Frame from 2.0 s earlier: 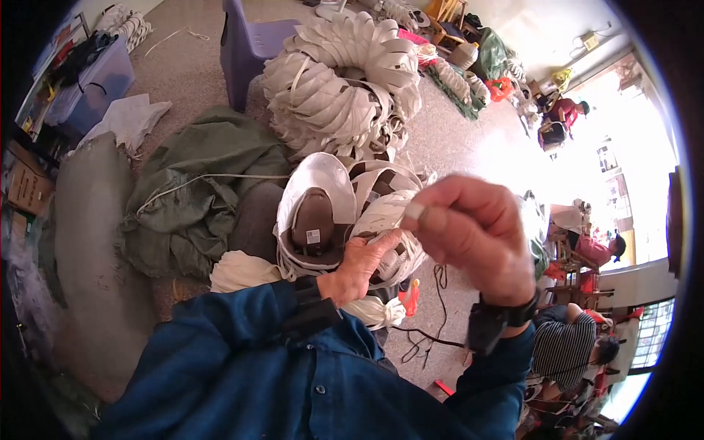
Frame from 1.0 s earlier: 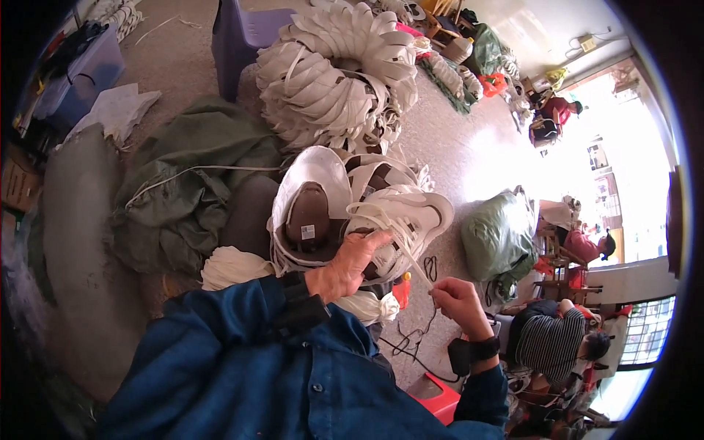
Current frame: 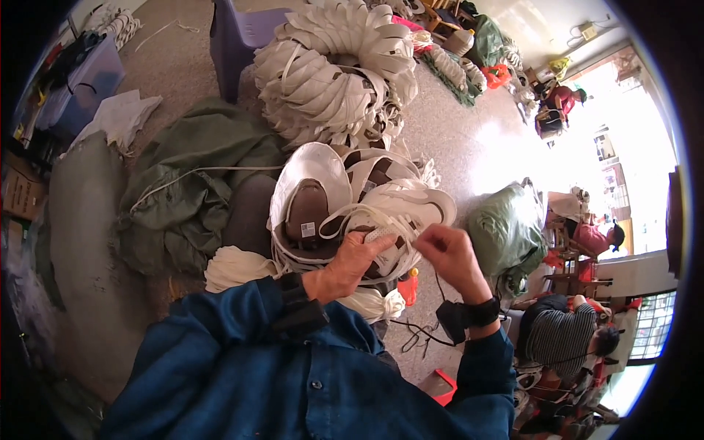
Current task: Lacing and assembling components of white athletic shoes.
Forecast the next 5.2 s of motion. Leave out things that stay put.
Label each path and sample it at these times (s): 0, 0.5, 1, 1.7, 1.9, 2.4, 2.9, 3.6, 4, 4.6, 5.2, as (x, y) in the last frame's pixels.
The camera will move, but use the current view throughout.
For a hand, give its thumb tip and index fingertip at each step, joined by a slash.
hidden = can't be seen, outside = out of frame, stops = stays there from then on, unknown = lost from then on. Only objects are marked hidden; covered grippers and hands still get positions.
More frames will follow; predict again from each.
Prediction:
flat white shoelace: (380, 220) (376, 218) (373, 217) (375, 218) (372, 219) (384, 224) (385, 225) (396, 231) (398, 235) (401, 235) (402, 244)
left hand: (394, 236)/(401, 234) (395, 238)/(402, 233) (391, 239)/(397, 236) (390, 240)/(397, 237) (391, 244)/(398, 242) (393, 235)/(397, 238) (392, 238)/(397, 238) (377, 266)/(380, 260) (383, 290)/(382, 297) (371, 228)/(386, 255) (365, 241)/(371, 239)
right hand: (417, 244)/(421, 247) (405, 228)/(403, 229) (399, 234)/(404, 230) (402, 234)/(404, 233) (399, 236)/(402, 233) (408, 259)/(408, 256) (412, 270)/(412, 272) (407, 263)/(411, 258) (411, 252)/(409, 252) (396, 261)/(386, 260) (544, 331)/(537, 333)

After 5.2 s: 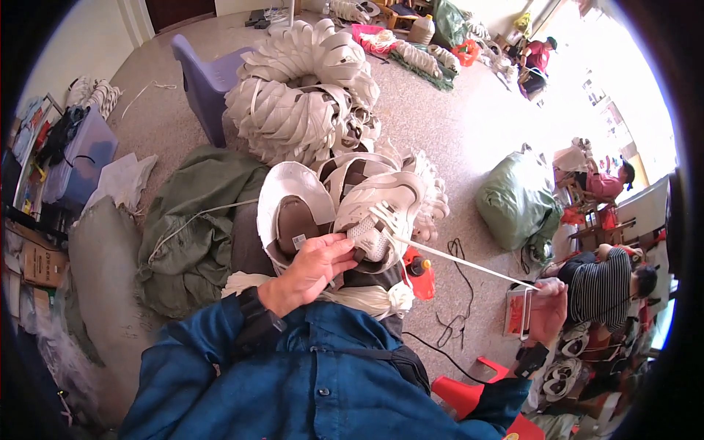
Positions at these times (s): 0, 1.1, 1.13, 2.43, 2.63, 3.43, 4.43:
flat white shoelace: (398, 236) (382, 223) (382, 223) (362, 202) (361, 199) (378, 221) (373, 226)
left hand: (350, 239)/(358, 237) (363, 241)/(373, 239) (363, 241)/(373, 239) (371, 272)/(373, 267) (360, 230)/(373, 220) (352, 223)/(364, 211) (379, 252)/(385, 241)
right hand: (566, 286)/(559, 291) (387, 241)/(387, 247) (387, 241)/(387, 246) (389, 85)/(377, 97) (408, 101)/(390, 106) (389, 253)/(395, 249) (531, 288)/(525, 293)

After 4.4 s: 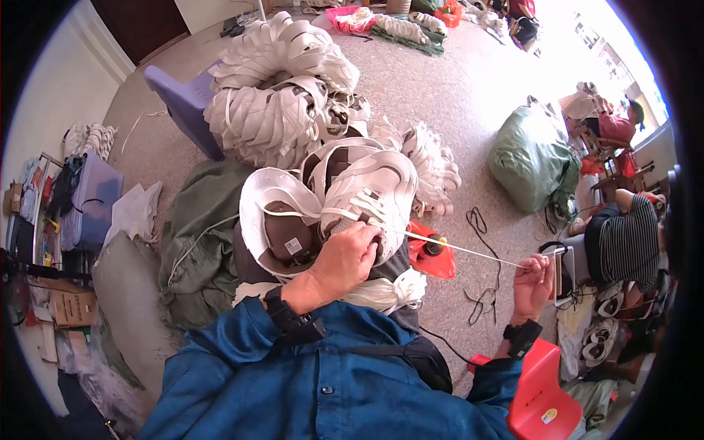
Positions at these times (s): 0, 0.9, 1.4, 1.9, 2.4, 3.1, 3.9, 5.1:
left hand: (375, 244)/(380, 231) (379, 242)/(385, 227) (378, 239)/(386, 226) (382, 237)/(385, 231) (383, 239)/(384, 231) (320, 254)/(319, 249) (361, 188)/(370, 195) (348, 218)/(354, 202)
right hand: (554, 259)/(548, 266) (403, 233)/(405, 233) (400, 232)/(404, 230) (389, 247)/(399, 232) (392, 246)/(399, 232) (397, 223)/(403, 215) (393, 228)/(395, 228) (384, 240)/(394, 221)

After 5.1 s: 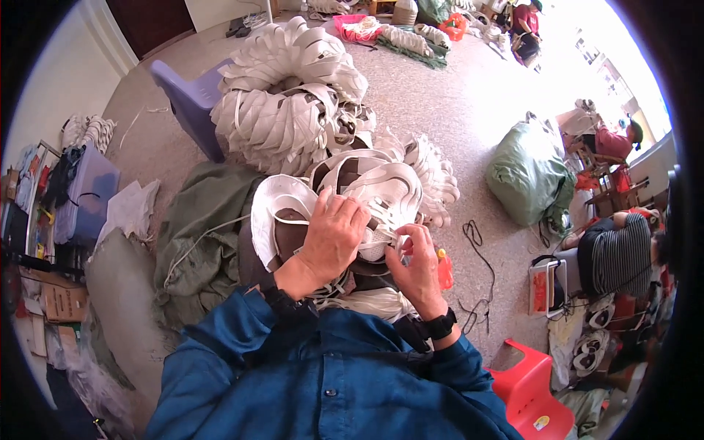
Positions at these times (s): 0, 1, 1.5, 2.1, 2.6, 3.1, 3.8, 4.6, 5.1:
flat white shoelace: (381, 222) (388, 218) (385, 220) (382, 211) (360, 199) (354, 213) (374, 218) (389, 228) (375, 217)
left hand: (358, 229)/(364, 213) (345, 217)/(349, 211) (353, 208)/(351, 211) (354, 235)/(352, 211) (346, 230)/(352, 206) (345, 219)/(348, 214) (351, 222)/(351, 217) (353, 226)/(349, 219) (353, 212)/(359, 202)
right hand: (391, 251)/(401, 233) (463, 217)/(455, 215) (455, 228)/(449, 225) (439, 169)/(428, 165) (370, 226)/(369, 214) (359, 234)/(369, 231) (417, 254)/(421, 258) (470, 292)/(474, 295) (393, 245)/(397, 234)

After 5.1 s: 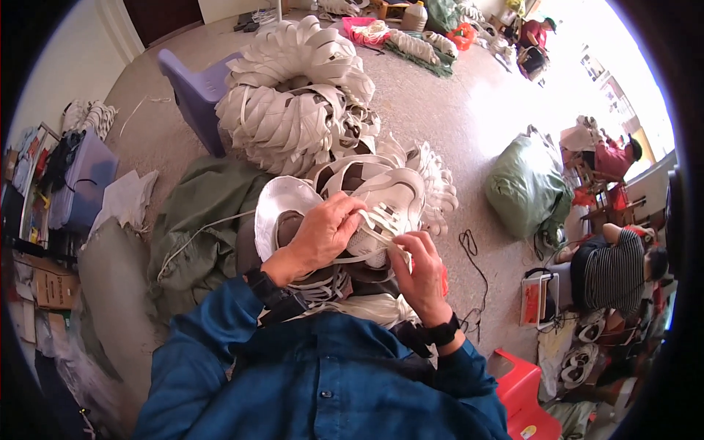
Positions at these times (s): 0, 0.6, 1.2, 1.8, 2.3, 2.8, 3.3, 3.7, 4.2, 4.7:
flat white shoelace: (380, 223) (378, 228) (387, 236) (391, 234) (394, 243) (393, 261) (380, 233) (375, 228) stops
left hand: (358, 218)/(364, 207) (362, 228)/(363, 210) (372, 258)/(378, 249) (343, 242)/(353, 233) (372, 237)/(378, 228) (374, 242)/(379, 233) (297, 194)/(308, 189) (363, 268)/(368, 255) (387, 266)/(388, 250) (388, 258)/(392, 246)
right hand: (396, 253)/(400, 242) (396, 269)/(398, 270) (426, 283)/(418, 295) (505, 267)/(491, 286) (487, 337)/(466, 348) (492, 331)/(476, 335) (477, 281)/(469, 271) (410, 266)/(412, 262) (408, 261)/(410, 258) (402, 261)/(406, 260)

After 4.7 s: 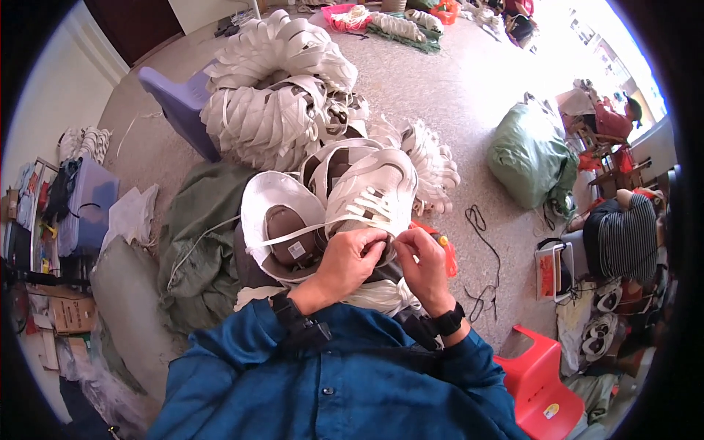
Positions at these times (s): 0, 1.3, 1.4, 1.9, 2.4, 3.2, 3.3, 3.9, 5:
flat white shoelace: (370, 211) (369, 210) (371, 210) (365, 215) (373, 210) (377, 210) (377, 208) (371, 206) (353, 201)
left hand: (383, 243)/(386, 230) (373, 244)/(370, 233) (372, 242)/(370, 232) (297, 269)/(296, 268) (359, 220)/(360, 206) (323, 222)/(328, 216) (324, 221)/(329, 215) (336, 209)/(337, 209) (348, 213)/(344, 208)
right hand: (398, 244)/(403, 243) (384, 252)/(401, 245) (384, 251)/(400, 244) (388, 246)/(397, 233) (388, 247)/(395, 227) (441, 201)/(426, 206) (445, 201)/(430, 206) (446, 175)/(434, 175) (340, 143)/(332, 129)

